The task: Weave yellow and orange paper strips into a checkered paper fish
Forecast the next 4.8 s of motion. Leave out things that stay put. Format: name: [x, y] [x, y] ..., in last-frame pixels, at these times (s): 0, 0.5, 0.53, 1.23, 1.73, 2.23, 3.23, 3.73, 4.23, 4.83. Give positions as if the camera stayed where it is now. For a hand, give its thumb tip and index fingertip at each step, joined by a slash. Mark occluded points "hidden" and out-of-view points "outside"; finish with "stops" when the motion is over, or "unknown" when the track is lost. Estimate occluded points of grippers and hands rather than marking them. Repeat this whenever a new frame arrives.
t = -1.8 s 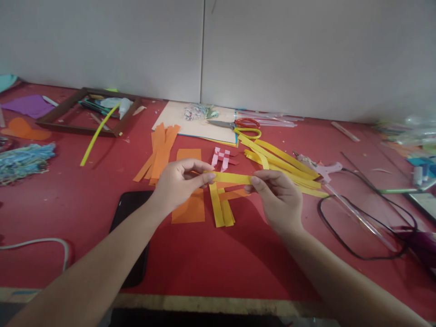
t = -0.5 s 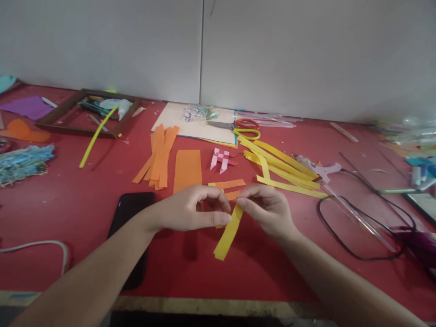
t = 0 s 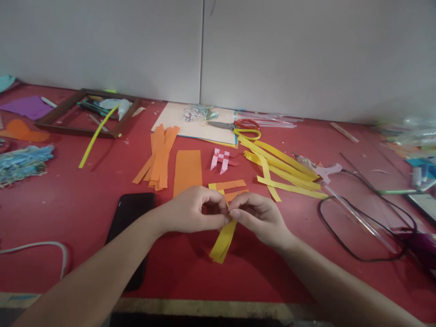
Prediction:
folded yellow paper strip: [224, 238] [235, 245] [235, 245] [204, 184] [193, 193] [198, 207] [208, 198] [212, 201] [203, 180] [213, 168]
pink checkered paper fish: [221, 159] [221, 159] [221, 159] [221, 159] [227, 158] [240, 167] [230, 169] [231, 172] [226, 151] [226, 152]
left hand: [229, 220]/[223, 221] [231, 228]/[223, 229] [230, 227]/[223, 229] [191, 167]/[185, 173] [192, 168]/[186, 169] [194, 177]/[185, 184] [201, 188]/[201, 196] [205, 191]/[204, 198] [186, 159]/[180, 162] [205, 167]/[200, 156]
right hand: [231, 210]/[232, 213] [229, 221]/[234, 223] [228, 221]/[234, 223] [239, 169]/[232, 165] [239, 158]/[232, 155] [240, 171]/[236, 167] [251, 176]/[240, 171] [248, 176]/[240, 176] [241, 160]/[229, 157] [234, 164]/[238, 161]

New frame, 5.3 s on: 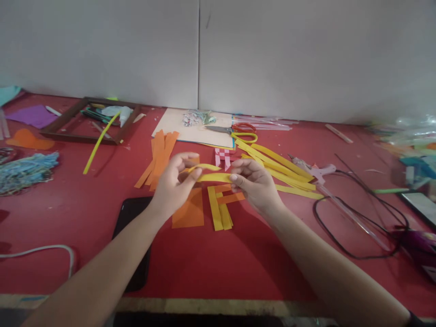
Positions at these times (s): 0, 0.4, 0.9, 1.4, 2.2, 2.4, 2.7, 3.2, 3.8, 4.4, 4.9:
folded yellow paper strip: [213, 176] [215, 179] [206, 177] [219, 184] [225, 223] [220, 191] [221, 197] [264, 167] [266, 173] stops
orange paper strip: hidden hidden hidden hidden hidden hidden hidden hidden [156, 157] [183, 156] [206, 192]
left hand: [200, 170]/[195, 159] [199, 177]/[208, 161] [206, 179]/[205, 181] [216, 187]/[217, 186] [218, 191]/[217, 194] [214, 190]/[216, 183] [216, 191]/[214, 177] [172, 171]/[161, 162] [154, 166]/[150, 159] [187, 166]/[195, 156] [213, 191]/[207, 170]
right hand: [231, 175]/[234, 168] [229, 180]/[225, 176] [230, 177]/[229, 174] [230, 184]/[231, 183] [227, 191]/[226, 184] [226, 181]/[229, 183] [223, 188]/[226, 184] [258, 169]/[264, 162] [255, 179]/[255, 180] [258, 162]/[248, 166] [227, 175]/[233, 166]

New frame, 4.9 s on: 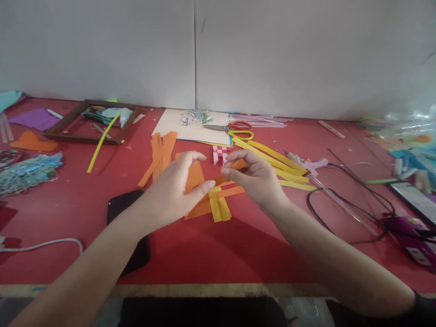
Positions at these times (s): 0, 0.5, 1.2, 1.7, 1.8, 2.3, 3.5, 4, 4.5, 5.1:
orange paper strip: [204, 184] [186, 186] [169, 195] [186, 197] [186, 198] [196, 189] hidden hidden hidden hidden
left hand: [211, 184]/[205, 165] [194, 177]/[192, 181] [191, 175]/[189, 175] [196, 189]/[193, 192] [197, 189]/[193, 192] [201, 187]/[201, 184] [201, 192]/[211, 187] [203, 191]/[206, 189] [205, 193]/[207, 194] [201, 194]/[203, 190]
right hand: [223, 168]/[229, 160] [225, 193]/[218, 191] [222, 195]/[210, 195] [223, 179]/[220, 179] [222, 179]/[220, 181] [220, 182]/[219, 180] [227, 190]/[223, 190] stops

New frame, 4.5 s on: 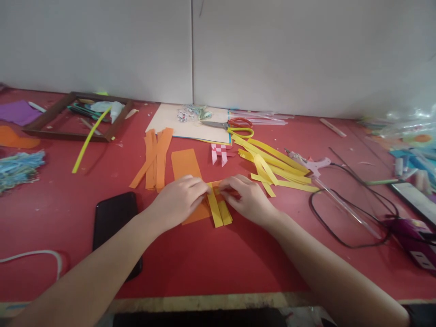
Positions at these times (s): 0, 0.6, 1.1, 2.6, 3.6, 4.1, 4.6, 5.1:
left hand: [203, 195]/[205, 195] [199, 195]/[201, 192] [198, 192]/[202, 190] [208, 198]/[209, 199] stops
right hand: [228, 192]/[221, 191] [228, 192]/[222, 191] [227, 191]/[221, 191] [221, 185]/[219, 186] [218, 192]/[225, 192] [224, 189]/[226, 194] [219, 193]/[226, 197] [221, 193]/[229, 199]

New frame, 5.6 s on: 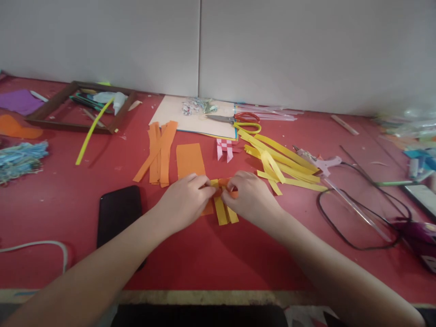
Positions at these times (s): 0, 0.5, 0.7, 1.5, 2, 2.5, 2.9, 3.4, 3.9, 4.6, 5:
orange paper strip: hidden hidden hidden [205, 196] [204, 193] [203, 191] [197, 193] [183, 192] [182, 196] stops
left hand: [209, 195]/[213, 193] [207, 191]/[210, 193] [210, 192]/[214, 193] [213, 190]/[216, 192] [212, 189]/[215, 190] [212, 190]/[212, 185] [216, 191]/[215, 186] [217, 189]/[216, 182] [216, 188]/[215, 181] [218, 185]/[216, 181] [219, 187]/[219, 181]
right hand: [229, 190]/[237, 197] [229, 190]/[237, 197] [228, 190]/[236, 198] [233, 195]/[228, 193] [235, 190]/[227, 191] [234, 187]/[228, 188] [234, 191]/[227, 191] [230, 194]/[223, 186] stops

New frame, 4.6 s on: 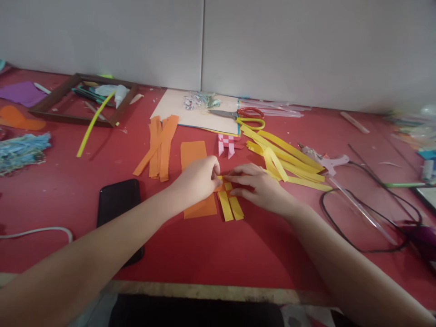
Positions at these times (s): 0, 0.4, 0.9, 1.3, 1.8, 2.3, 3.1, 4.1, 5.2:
orange paper strip: [184, 192] [184, 192] [183, 193] [184, 193] [186, 193] [192, 193] [192, 194] [191, 196] [180, 198]
left hand: [218, 181]/[216, 176] [220, 183]/[220, 177] [230, 184]/[222, 181] [206, 190]/[207, 193] [211, 192]/[210, 194] [211, 183]/[211, 182] [211, 181]/[213, 176] [216, 183]/[215, 175] [241, 233]/[237, 191]
right hand: [232, 189]/[222, 182] [232, 189]/[222, 182] [232, 188]/[223, 181] [231, 189]/[223, 180] [232, 189]/[223, 180] [231, 190]/[223, 181] [231, 189]/[222, 182] [231, 191]/[223, 181] [241, 177]/[241, 182]

